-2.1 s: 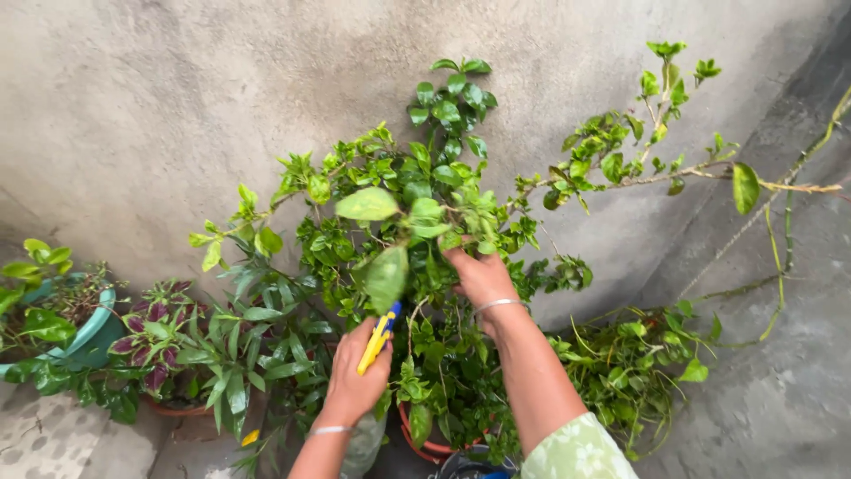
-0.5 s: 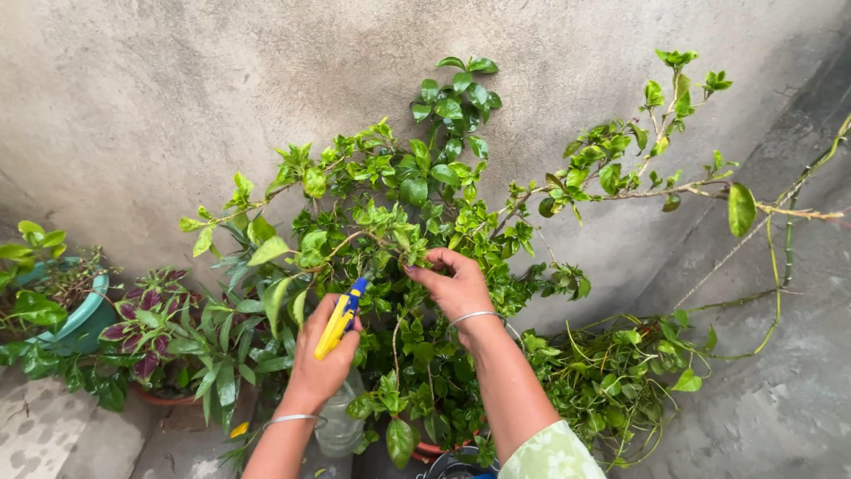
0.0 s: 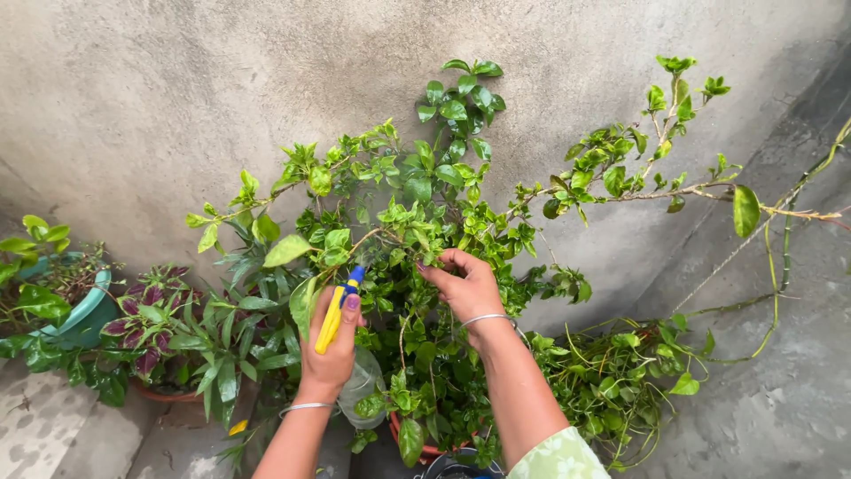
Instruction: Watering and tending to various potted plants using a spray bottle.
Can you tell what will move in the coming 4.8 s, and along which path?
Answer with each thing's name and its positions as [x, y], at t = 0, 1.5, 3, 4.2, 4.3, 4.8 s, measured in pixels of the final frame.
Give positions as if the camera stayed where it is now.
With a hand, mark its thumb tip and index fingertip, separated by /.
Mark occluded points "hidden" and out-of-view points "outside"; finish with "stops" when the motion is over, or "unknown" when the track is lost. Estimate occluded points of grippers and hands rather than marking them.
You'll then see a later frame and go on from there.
clear spray bottle with yellow and blue trigger head: [348, 346] [481, 278] [559, 362] [499, 445] [509, 438] [525, 424]
left hand: [354, 299]/[356, 305] [529, 300]/[466, 174] [339, 235]/[326, 244] [326, 269]/[333, 278] [325, 268]/[334, 277] [311, 270]/[321, 277]
right hand: [422, 268]/[431, 272] [459, 265]/[487, 207] [529, 326]/[532, 320] [473, 386]/[484, 373] [485, 385]/[495, 371] [496, 380]/[511, 375]

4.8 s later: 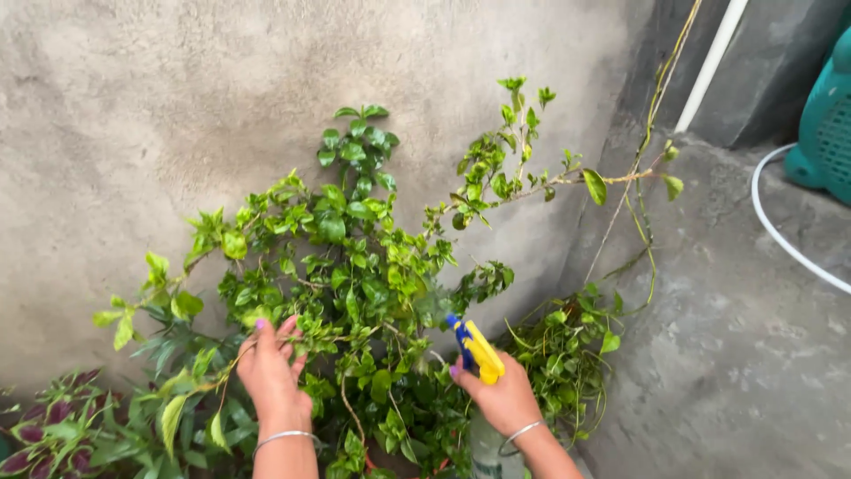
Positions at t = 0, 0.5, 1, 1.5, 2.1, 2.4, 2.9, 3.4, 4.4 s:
clear spray bottle with yellow and blue trigger head: [488, 403] [503, 394] [518, 388] [511, 410] [515, 409] [509, 415] [511, 410] [476, 369] [476, 386]
left hand: [261, 320]/[272, 325] [238, 287]/[154, 313] [388, 329]/[396, 304] [372, 327]/[374, 310] [374, 327]/[375, 316] [377, 327]/[377, 313] [376, 327]/[378, 312] [376, 332]/[377, 312] [372, 348]/[371, 306]
right hand: [454, 372]/[467, 366] [468, 365]/[474, 355] [488, 367]/[480, 350] [473, 396]/[467, 375] [471, 381]/[481, 361] [473, 385]/[485, 369] [468, 371]/[481, 357] [431, 327]/[443, 318] [428, 344]/[446, 340]

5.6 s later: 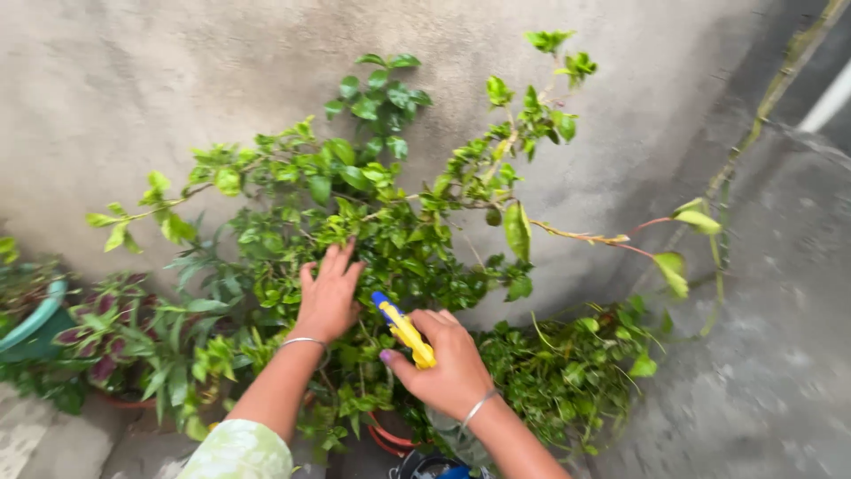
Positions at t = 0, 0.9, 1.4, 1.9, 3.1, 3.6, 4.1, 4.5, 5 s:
clear spray bottle with yellow and blue trigger head: [433, 386] [418, 358] [356, 377] [372, 345] [399, 356] [328, 323] [290, 338] [261, 345] [152, 378]
left hand: [353, 310]/[361, 264] [342, 296]/[348, 262] [329, 277]/[337, 267] [340, 283]/[349, 264] [350, 323]/[359, 273] [363, 327]/[349, 258] [306, 291]/[300, 276] [283, 318]/[283, 300] [167, 354]/[153, 329]
right hand: [389, 350]/[409, 339] [386, 358]/[401, 337] [327, 377]/[346, 366] [330, 316]/[364, 320] [370, 298]/[395, 310] [270, 297]/[351, 258] [309, 285]/[349, 224] [305, 267]/[338, 210] [241, 327]/[268, 270]

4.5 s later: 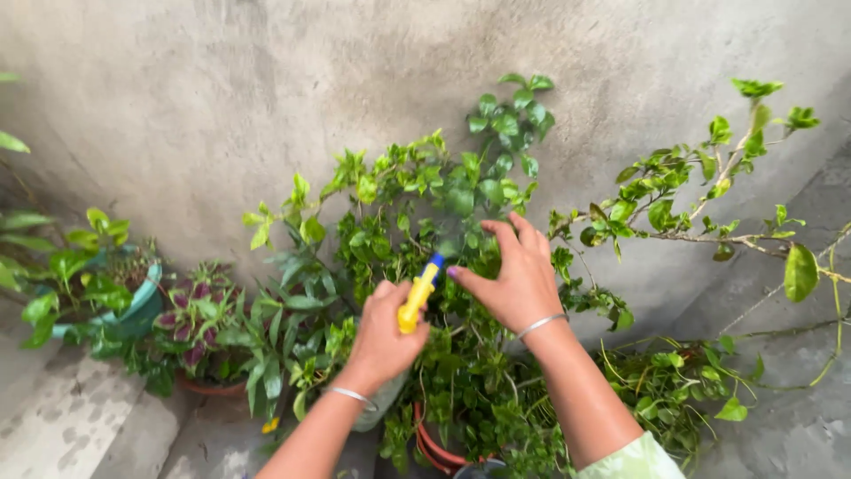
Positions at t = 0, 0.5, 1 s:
clear spray bottle with yellow and blue trigger head: [396, 346] [282, 364] [130, 449]
left hand: [418, 323]/[418, 304] [297, 343]/[286, 317] [150, 409]/[131, 419]
right hand: [454, 276]/[487, 224] [380, 326]/[405, 274] [307, 358]/[324, 310]

